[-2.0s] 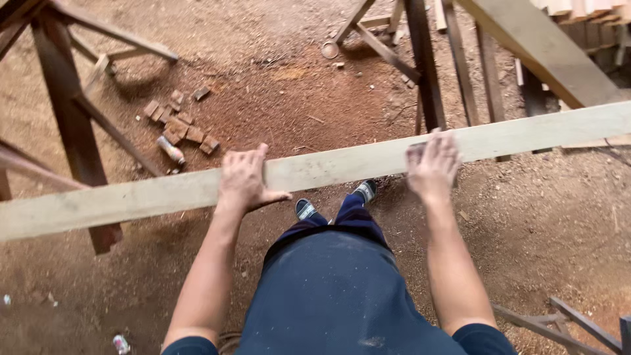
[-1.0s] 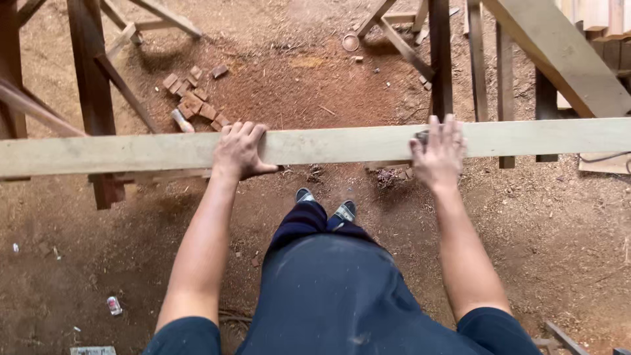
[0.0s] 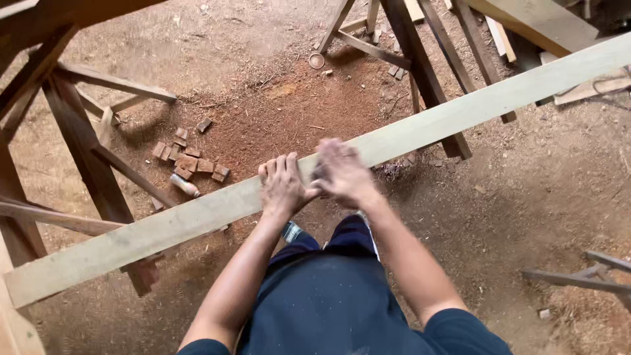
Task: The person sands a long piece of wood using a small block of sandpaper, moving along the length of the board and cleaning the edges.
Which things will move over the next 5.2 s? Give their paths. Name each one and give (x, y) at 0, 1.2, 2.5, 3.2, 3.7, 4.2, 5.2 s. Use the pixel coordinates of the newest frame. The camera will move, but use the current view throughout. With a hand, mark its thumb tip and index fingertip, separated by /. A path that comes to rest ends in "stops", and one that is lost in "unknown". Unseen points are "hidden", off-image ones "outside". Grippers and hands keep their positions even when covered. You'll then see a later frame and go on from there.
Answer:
long pale wooden board: (315, 169) (304, 171) (332, 157) (341, 151) (351, 139) (344, 144) (310, 154)
small folded piece of sandpaper: (327, 166) (320, 166) (305, 167) (309, 165) (333, 153) (304, 162) (259, 179)
left hand: (321, 187)/(294, 148) (301, 197)/(284, 141) (327, 187)/(317, 155) (332, 166)/(314, 145) (345, 161)/(328, 143) (313, 162)/(290, 148) (283, 176)/(260, 175)
right hand: (320, 181)/(325, 145) (298, 177)/(319, 132) (341, 136)/(341, 120) (356, 123)/(363, 131) (358, 116)/(366, 120) (362, 116)/(366, 122) (321, 138)/(312, 120)

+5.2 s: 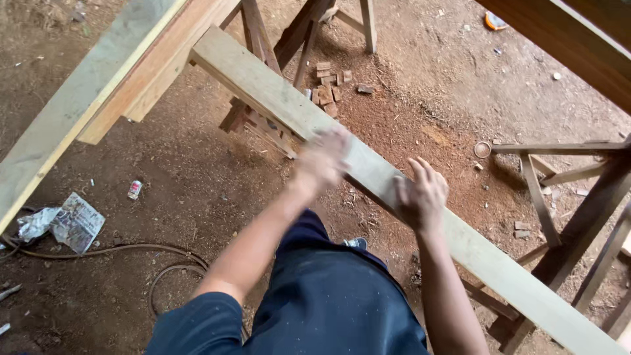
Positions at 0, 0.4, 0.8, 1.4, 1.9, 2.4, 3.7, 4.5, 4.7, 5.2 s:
long pale wooden board: (380, 178) (361, 161) (359, 164) (379, 175) (388, 176) (387, 167) (376, 145) (382, 143) (383, 146) (388, 156)
small folded piece of sandpaper: (329, 146) (338, 144) (311, 123) (318, 133) (268, 85) (276, 83) (264, 78) (263, 81) (267, 77) (289, 91)
left hand: (345, 166)/(332, 145) (348, 164)/(353, 136) (319, 145)/(316, 118) (330, 152)/(333, 125) (289, 90)/(283, 68) (288, 85)/(282, 72) (289, 81)/(276, 64) (278, 89)/(266, 69) (287, 84)/(273, 63) (306, 92)/(296, 69)
right hand: (401, 180)/(412, 162) (371, 157)/(377, 151) (387, 160)/(391, 160) (354, 158)/(375, 141) (350, 181)/(368, 141) (362, 181)/(382, 141) (324, 158)/(326, 111) (328, 152)/(330, 112) (328, 149)/(330, 111) (325, 150)/(336, 106)

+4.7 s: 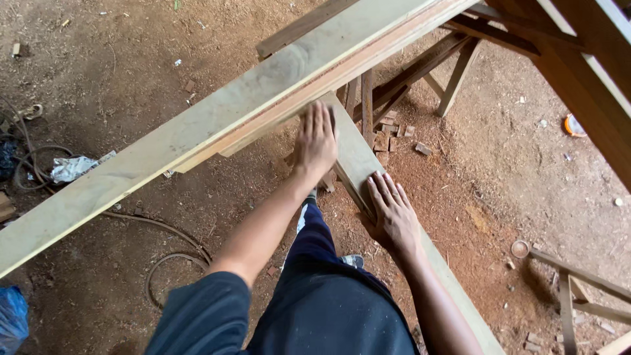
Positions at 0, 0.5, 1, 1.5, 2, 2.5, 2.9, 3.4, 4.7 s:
long pale wooden board: (414, 237) (416, 251) (420, 254) (411, 248) (418, 256) (400, 250) (379, 238) (361, 221) (366, 236)
small folded piece of sandpaper: (323, 119) (341, 144) (367, 171) (313, 109) (356, 150) (327, 117) (317, 120) (320, 142) (401, 270)
left hand: (340, 133)/(334, 109) (357, 151)/(355, 126) (353, 159)/(365, 154) (310, 117)/(321, 94) (335, 126)/(334, 121) (341, 137)/(349, 106) (319, 143)/(331, 112) (312, 159)/(335, 140) (311, 98)/(293, 101)
right hand: (357, 212)/(373, 177) (353, 211)/(381, 174) (354, 205)/(389, 171) (389, 194)/(410, 167) (361, 190)/(391, 173) (373, 189)/(379, 187) (373, 175)/(389, 169) (311, 137)/(352, 116) (400, 234)/(436, 247)

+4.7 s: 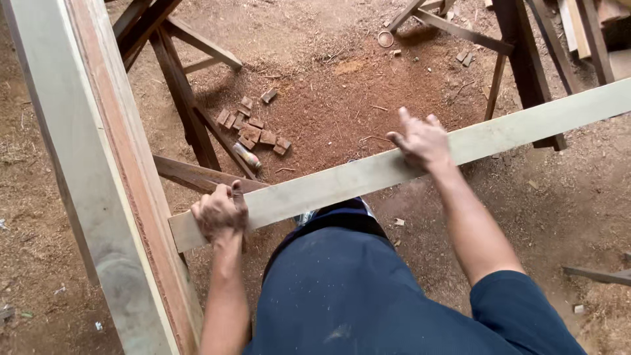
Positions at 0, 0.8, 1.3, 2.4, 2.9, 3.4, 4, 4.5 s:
long pale wooden board: (385, 170) (430, 158) (414, 168) (488, 153) (493, 151) (498, 149) (521, 135) (530, 133)
small folded piece of sandpaper: (414, 144) (355, 162) (346, 168) (498, 123) (552, 122) (574, 120) (458, 155) (458, 152)
left hand: (239, 185)/(231, 201) (289, 195)/(264, 167) (323, 237)/(304, 171) (404, 183)/(388, 136) (370, 192)/(385, 149) (382, 194)/(382, 153) (374, 195)/(377, 151) (383, 186)/(386, 159)
right hand: (384, 137)/(401, 107) (332, 173)/(339, 139) (332, 175)/(339, 143) (472, 129)/(489, 100) (510, 113)/(539, 88) (531, 115)/(571, 77) (436, 163)/(435, 146) (442, 152)/(455, 152)

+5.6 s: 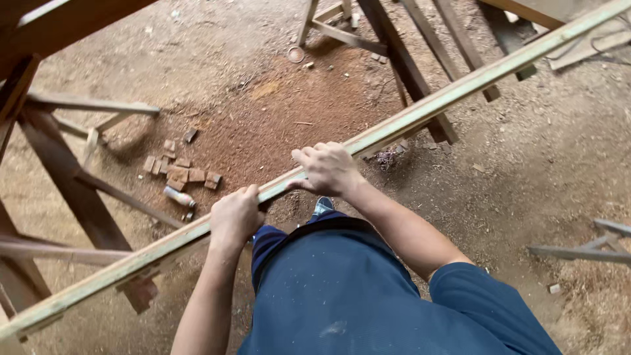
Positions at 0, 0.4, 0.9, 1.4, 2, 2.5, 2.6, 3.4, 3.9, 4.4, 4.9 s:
long pale wooden board: (320, 168) (301, 178) (303, 176) (289, 185) (339, 158) (361, 158) (365, 157) (385, 149) (381, 139) (377, 143) (390, 137)
small folded piece of sandpaper: (314, 166) (375, 132) (284, 180) (307, 189) (305, 177) (358, 168) (382, 154) (453, 124) (375, 153) (386, 154) (393, 138)
left hand: (261, 205)/(253, 199) (261, 193)/(254, 201) (265, 197)/(251, 205) (262, 191)/(262, 196) (258, 184)/(259, 189) (260, 191)/(260, 193) (260, 198)/(257, 193) (303, 213)/(266, 165) (349, 149)/(344, 153) (349, 156)/(343, 158) (347, 161)/(334, 167)
right hand: (282, 194)/(301, 164) (353, 128)/(357, 136) (276, 187)/(265, 151) (299, 179)/(304, 171) (306, 179)/(295, 164) (365, 171)/(357, 148) (384, 153)/(379, 133) (452, 121)/(448, 100) (380, 152)/(375, 129) (397, 142)/(396, 120) (389, 131)/(387, 117)

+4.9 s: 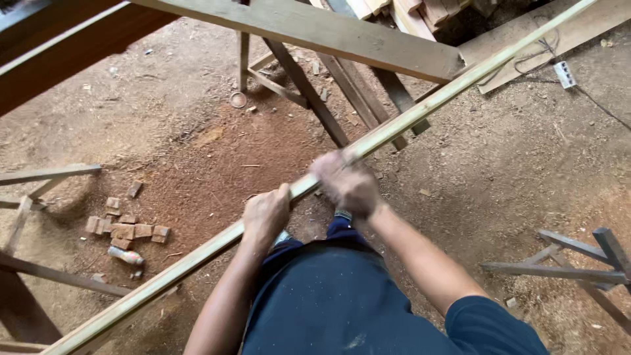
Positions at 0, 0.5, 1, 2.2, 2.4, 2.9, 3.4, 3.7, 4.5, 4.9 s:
long pale wooden board: (330, 168) (337, 172) (351, 165) (356, 159) (354, 163) (346, 171) stops
small folded piece of sandpaper: (330, 170) (403, 141) (398, 147) (418, 133) (389, 148) (370, 159) (359, 165) (411, 136) (409, 128) (396, 137)
left hand: (293, 193)/(282, 199) (244, 135)/(278, 128) (305, 126)/(356, 120) (333, 175)/(326, 173) (331, 174)/(327, 174) (327, 168)/(324, 177) (322, 170)/(320, 177) (324, 172)/(322, 177) (321, 172)/(319, 177) (321, 173)/(316, 179)
right hand: (324, 164)/(324, 149) (382, 149)/(375, 136) (390, 151)/(384, 135) (411, 140)/(404, 117) (389, 155)/(377, 137) (373, 160)/(365, 155) (362, 161)/(358, 156) (393, 140)/(389, 138) (396, 139)/(382, 136) (396, 140)/(383, 139)

